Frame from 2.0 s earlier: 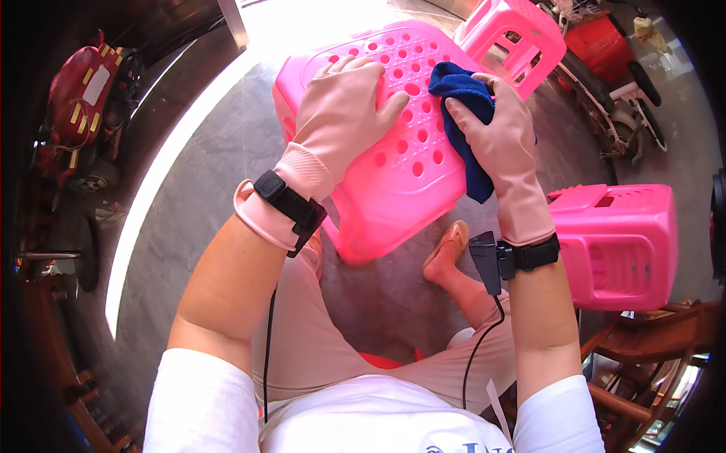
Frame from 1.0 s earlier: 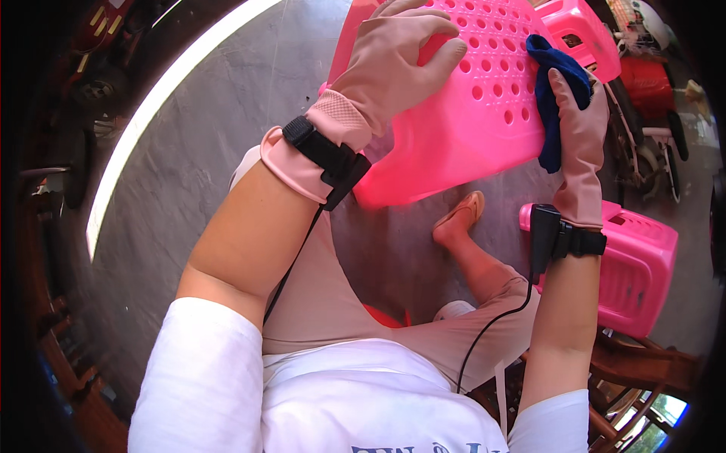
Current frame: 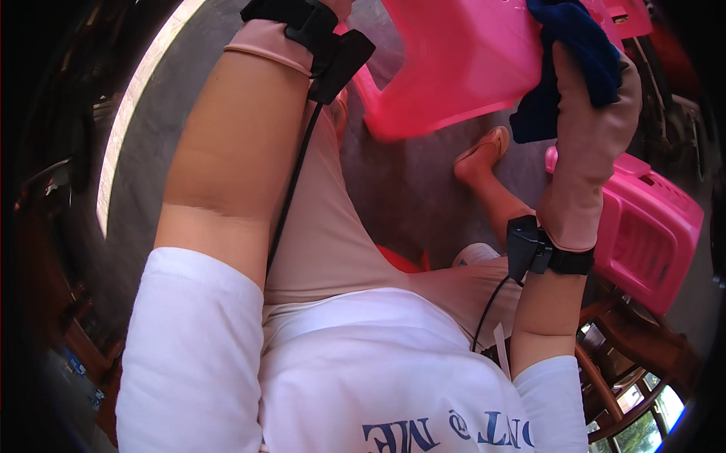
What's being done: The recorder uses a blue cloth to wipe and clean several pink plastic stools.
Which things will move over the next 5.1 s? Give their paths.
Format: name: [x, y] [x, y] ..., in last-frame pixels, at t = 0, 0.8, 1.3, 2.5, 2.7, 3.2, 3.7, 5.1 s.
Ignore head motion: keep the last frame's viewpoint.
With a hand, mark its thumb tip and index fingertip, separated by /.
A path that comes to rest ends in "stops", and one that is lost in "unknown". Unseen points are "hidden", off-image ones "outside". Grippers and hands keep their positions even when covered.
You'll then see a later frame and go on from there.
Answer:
pink plastic stool: [465, 57] [506, 77] hidden [517, 86] [507, 79] [507, 74] [516, 63] [566, 48]
blue cloth: [561, 57] [453, 168] [383, 165] [469, 146] [448, 152] [436, 161] [437, 159] [387, 166]
right hand: [556, 43]/[581, 38] [484, 150]/[470, 142] [510, 130]/[507, 125] [481, 125]/[494, 127] [463, 126]/[493, 127] [459, 142]/[475, 133] [452, 138]/[479, 132] [422, 135]/[433, 137]

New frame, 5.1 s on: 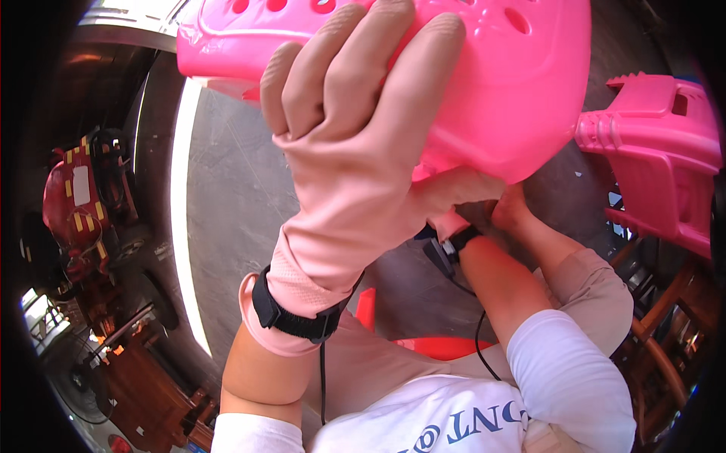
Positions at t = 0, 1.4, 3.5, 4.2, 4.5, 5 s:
pink plastic stool: [476, 91] [483, 80] [349, 80] [264, 95] [275, 103] [290, 121]
blue cloth: [424, 232] [439, 207] [445, 189] [360, 227] [434, 225] [460, 254]
left hand: [488, 157]/[455, 26] [484, 182]/[418, 13] [226, 73]/[315, 70] [177, 114]/[242, 87] [173, 118]/[262, 92] [167, 130]/[223, 81]
right hand: [442, 186]/[456, 179] [442, 187]/[451, 185] [432, 214]/[441, 168] [366, 233]/[331, 211] [413, 255]/[398, 236] [449, 235]/[456, 211]

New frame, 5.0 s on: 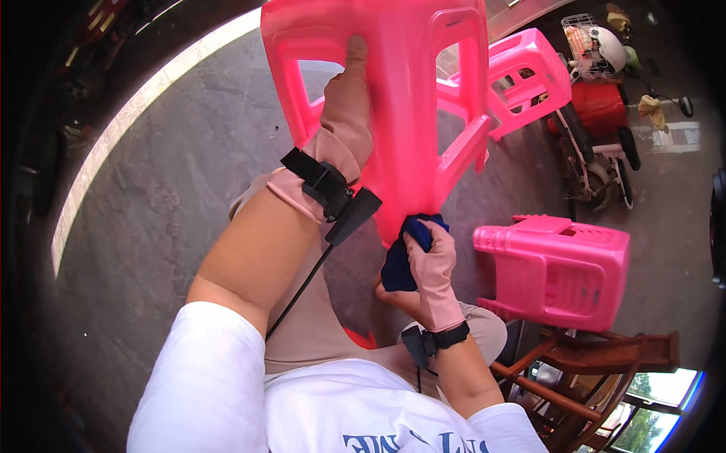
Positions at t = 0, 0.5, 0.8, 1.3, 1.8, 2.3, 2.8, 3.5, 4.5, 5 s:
pink plastic stool: [399, 108] [387, 106] [387, 108] [379, 117] [374, 124] [378, 127] [393, 132] [395, 122] [385, 96] [373, 58]
blue cloth: [406, 247] [402, 229] [401, 236] [434, 174] [445, 175] [442, 223] [414, 247] [446, 246] [477, 149] [402, 99]
left hand: [352, 40]/[380, 57] [335, 35]/[370, 52] [326, 34]/[365, 46] [310, 34]/[350, 43] [295, 33]/[328, 43] [309, 45]/[338, 65] [331, 52]/[364, 94] [337, 53]/[368, 90] [314, 63]/[355, 80] [329, 51]/[373, 75]
right hand: [405, 230]/[416, 217] [396, 226]/[414, 193] [412, 228]/[427, 202] [424, 183]/[450, 156] [429, 190]/[463, 160] [427, 231]/[453, 200] [418, 238]/[439, 220] [448, 234]/[458, 221] [476, 138]/[488, 134] [386, 102]/[410, 85]

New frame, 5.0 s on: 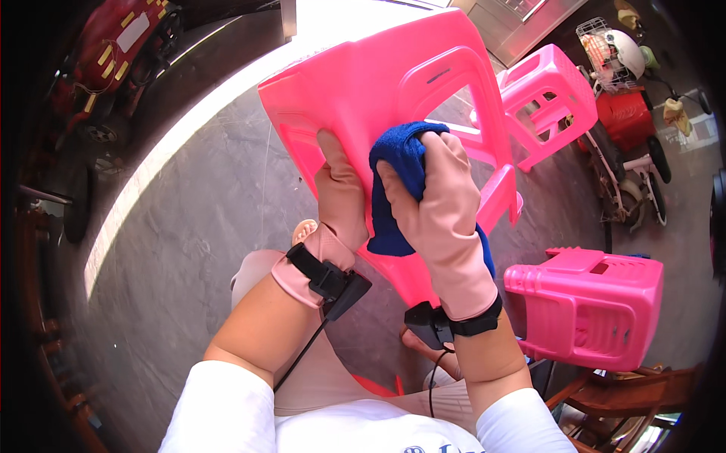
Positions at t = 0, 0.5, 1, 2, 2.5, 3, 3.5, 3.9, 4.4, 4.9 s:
pink plastic stool: [369, 125] [371, 123] [382, 96] [382, 159] [388, 166] [398, 178] [403, 183] [412, 182] stops
blue cloth: [399, 176] [401, 174] [396, 155] [482, 166] [480, 222] [474, 271] [473, 280] [446, 292] [451, 305] [449, 298]
left hand: [318, 127]/[374, 139] [326, 136]/[378, 154] [320, 138]/[375, 148] [287, 133]/[325, 126] [291, 129]/[335, 131] [311, 122]/[358, 136] [328, 121]/[370, 150] [337, 127]/[378, 147] [349, 133]/[389, 155] [355, 141]/[392, 161]
right hand: [383, 179]/[406, 159] [394, 169]/[421, 148] [387, 179]/[417, 134] [473, 151]/[499, 139] [490, 201]/[497, 202] [471, 267]/[492, 245] [470, 277]/[494, 255] [443, 296]/[465, 275] [448, 303]/[466, 284] [441, 298]/[464, 277]

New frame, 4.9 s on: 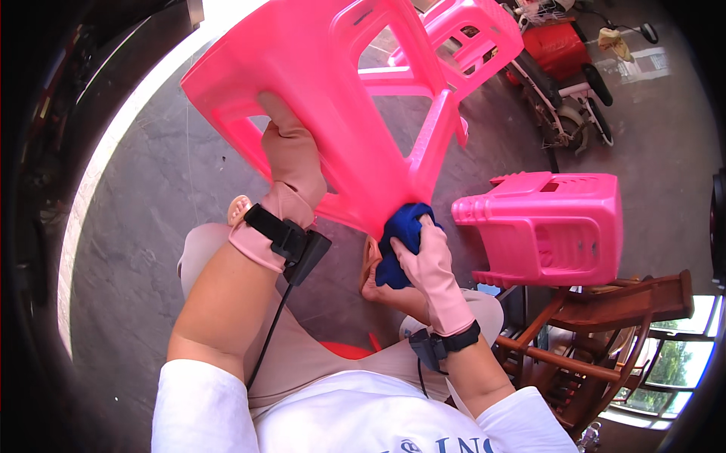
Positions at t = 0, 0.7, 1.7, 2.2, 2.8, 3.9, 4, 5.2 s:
pink plastic stool: [338, 119] [339, 115] [343, 116] [349, 128] [342, 129] [341, 107] [348, 106] [335, 94]
blue cloth: [402, 238] [401, 236] [383, 248] [370, 253] [401, 231] [422, 235] [439, 221] [405, 70]
left hand: [265, 90]/[310, 106] [267, 86]/[314, 108] [253, 107]/[283, 106] [255, 98]/[291, 120] [262, 97]/[301, 118] [290, 113]/[333, 118] [290, 113]/[332, 119] [314, 124]/[353, 127]
right hand: [393, 239]/[413, 213] [396, 237]/[413, 214] [368, 259]/[388, 236] [369, 264]/[387, 240] [393, 235]/[419, 215] [433, 225]/[449, 206] [447, 211]/[458, 196] [395, 66]/[395, 41]

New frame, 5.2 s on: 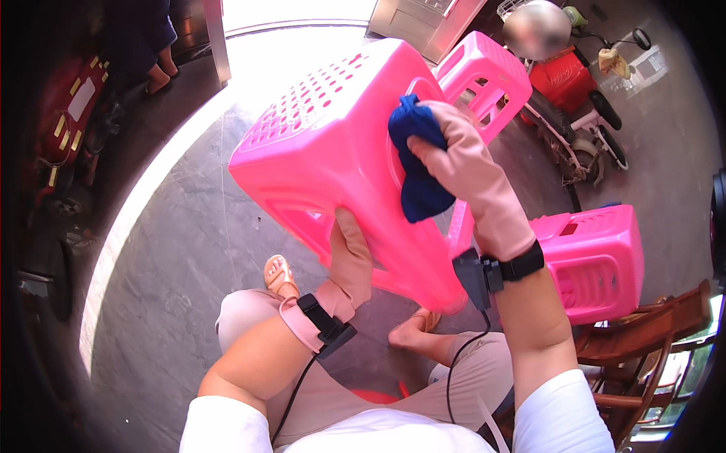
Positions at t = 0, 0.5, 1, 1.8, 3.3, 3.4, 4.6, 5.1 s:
pink plastic stool: [357, 176] [354, 174] [364, 176] [419, 150] [388, 191] [381, 190] [457, 248] [415, 237]
blue cloth: [417, 153] [404, 218] [437, 192] [415, 219] [363, 282] [356, 283] [443, 293] [421, 291]
left hand: [341, 206]/[376, 203] [351, 214]/[383, 205] [363, 221]/[386, 210] [357, 253]/[366, 252] [256, 149]/[275, 155] [246, 147]/[263, 154] [444, 253]/[449, 248] [417, 224]/[389, 212]
right hand: [408, 150]/[407, 124] [412, 211]/[406, 184] [440, 152]/[446, 142] [412, 197]/[427, 172] [353, 283]/[373, 236] [348, 284]/[368, 237] [434, 297]/[447, 279] [419, 278]/[429, 277]

